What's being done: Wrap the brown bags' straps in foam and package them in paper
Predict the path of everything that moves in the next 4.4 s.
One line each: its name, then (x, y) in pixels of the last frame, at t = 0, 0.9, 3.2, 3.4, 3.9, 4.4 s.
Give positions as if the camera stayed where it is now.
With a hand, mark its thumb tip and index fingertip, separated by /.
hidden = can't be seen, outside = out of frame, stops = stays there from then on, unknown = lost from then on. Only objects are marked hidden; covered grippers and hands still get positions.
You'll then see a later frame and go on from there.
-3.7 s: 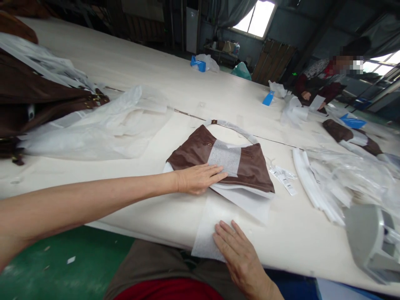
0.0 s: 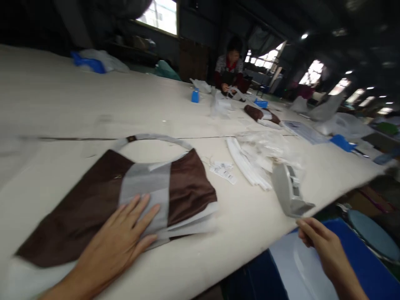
piece of clear tape: (298, 222) (151, 189) hidden hidden hidden hidden
piece of clear tape: hidden hidden (287, 210) (232, 217) (125, 204) hidden
right hand: (297, 223)/(299, 230) (159, 195)/(162, 196) (284, 211)/(289, 223) (231, 213)/(240, 226) (134, 207)/(138, 211) unknown

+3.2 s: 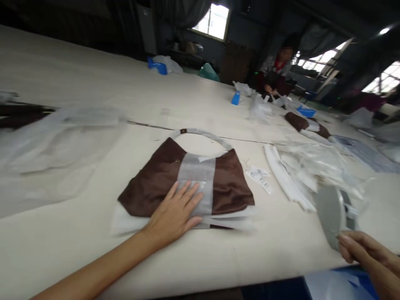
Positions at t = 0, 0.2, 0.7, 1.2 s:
piece of clear tape: (339, 238) (284, 223) (181, 183) hidden
right hand: (335, 237)/(340, 252) (286, 219)/(291, 234) (187, 187)/(189, 191) unknown

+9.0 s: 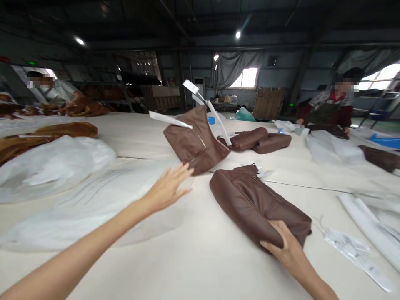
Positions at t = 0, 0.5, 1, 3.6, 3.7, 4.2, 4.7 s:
brown leather shoulder bag: (197, 143) (216, 149) stops
brown leather shoulder bag: (258, 207) (255, 247) (265, 287) outside outside (242, 289) (245, 287)
left hand: (190, 187)/(192, 173) (170, 229)/(175, 207) outside/(238, 283) (176, 256)/(173, 253) (193, 238)/(192, 234) (223, 206)/(223, 206) (226, 201)/(225, 202)
right hand: (265, 239)/(261, 226) outside unknown

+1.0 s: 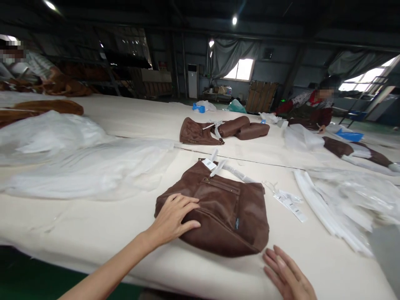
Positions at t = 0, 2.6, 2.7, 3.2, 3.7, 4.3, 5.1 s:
brown leather shoulder bag: (216, 210) (203, 225) (202, 228) (205, 221) (208, 220) (205, 224) (202, 226)
left hand: (201, 223)/(199, 210) (157, 196)/(155, 199) (170, 185)/(171, 187) (198, 174)/(199, 174) (201, 169)/(201, 170) (209, 174)/(212, 171) (233, 178)/(235, 179)

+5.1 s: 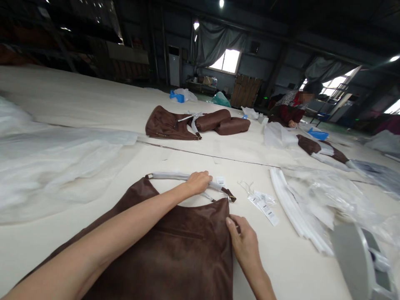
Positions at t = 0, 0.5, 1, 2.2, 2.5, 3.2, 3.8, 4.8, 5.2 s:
brown leather shoulder bag: (159, 250) (161, 243) (159, 243) (153, 242) (134, 231) (178, 209) (185, 206) (150, 227) (156, 221)
small white foam sheet: hidden hidden hidden hidden hidden hidden hidden (237, 227) (255, 211)
left hand: (207, 182)/(210, 183) (209, 176)/(213, 178) (208, 175)/(211, 176) (229, 194)/(228, 199) (230, 200)/(227, 201) (229, 197)/(225, 195) (240, 209)/(236, 209) (235, 205)/(234, 204) (232, 202)/(232, 203)
right hand: (229, 220)/(225, 218) (208, 191)/(210, 189) (212, 191)/(212, 192) (204, 256)/(219, 227) (173, 244)/(196, 222) (290, 253)/(281, 248) (331, 216)/(324, 218) (245, 228)/(245, 228) (261, 216)/(257, 215)

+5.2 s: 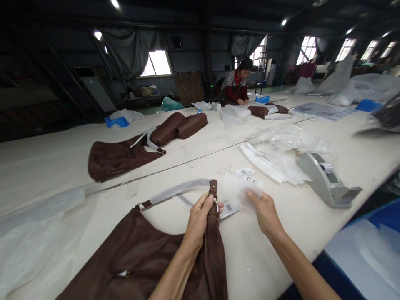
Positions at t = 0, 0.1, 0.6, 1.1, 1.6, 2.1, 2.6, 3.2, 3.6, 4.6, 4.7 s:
brown leather shoulder bag: (144, 267) (145, 264) (143, 268) (125, 297) outside outside outside outside outside (144, 275) (146, 273)
small white foam sheet: (238, 190) (240, 190) (223, 205) (224, 199) (211, 200) (214, 198) (213, 197) (206, 203) (214, 202) stops
left hand: (214, 195)/(217, 195) (215, 196)/(218, 194) (220, 201)/(208, 193) (199, 192)/(200, 200) (209, 197)/(203, 196) (217, 192)/(214, 193) (216, 193)/(213, 195) (204, 193)/(209, 197) (211, 194)/(218, 197) (208, 193)/(213, 201) (210, 193)/(214, 202)
right hand: (243, 191)/(242, 191) (241, 189)/(240, 189) (219, 194)/(218, 202) (214, 200)/(215, 193) (215, 199)/(214, 193) (225, 192)/(223, 190) (218, 192)/(212, 194) (214, 194)/(216, 200) (214, 198)/(216, 205) (226, 193)/(225, 206) (219, 192)/(220, 205)

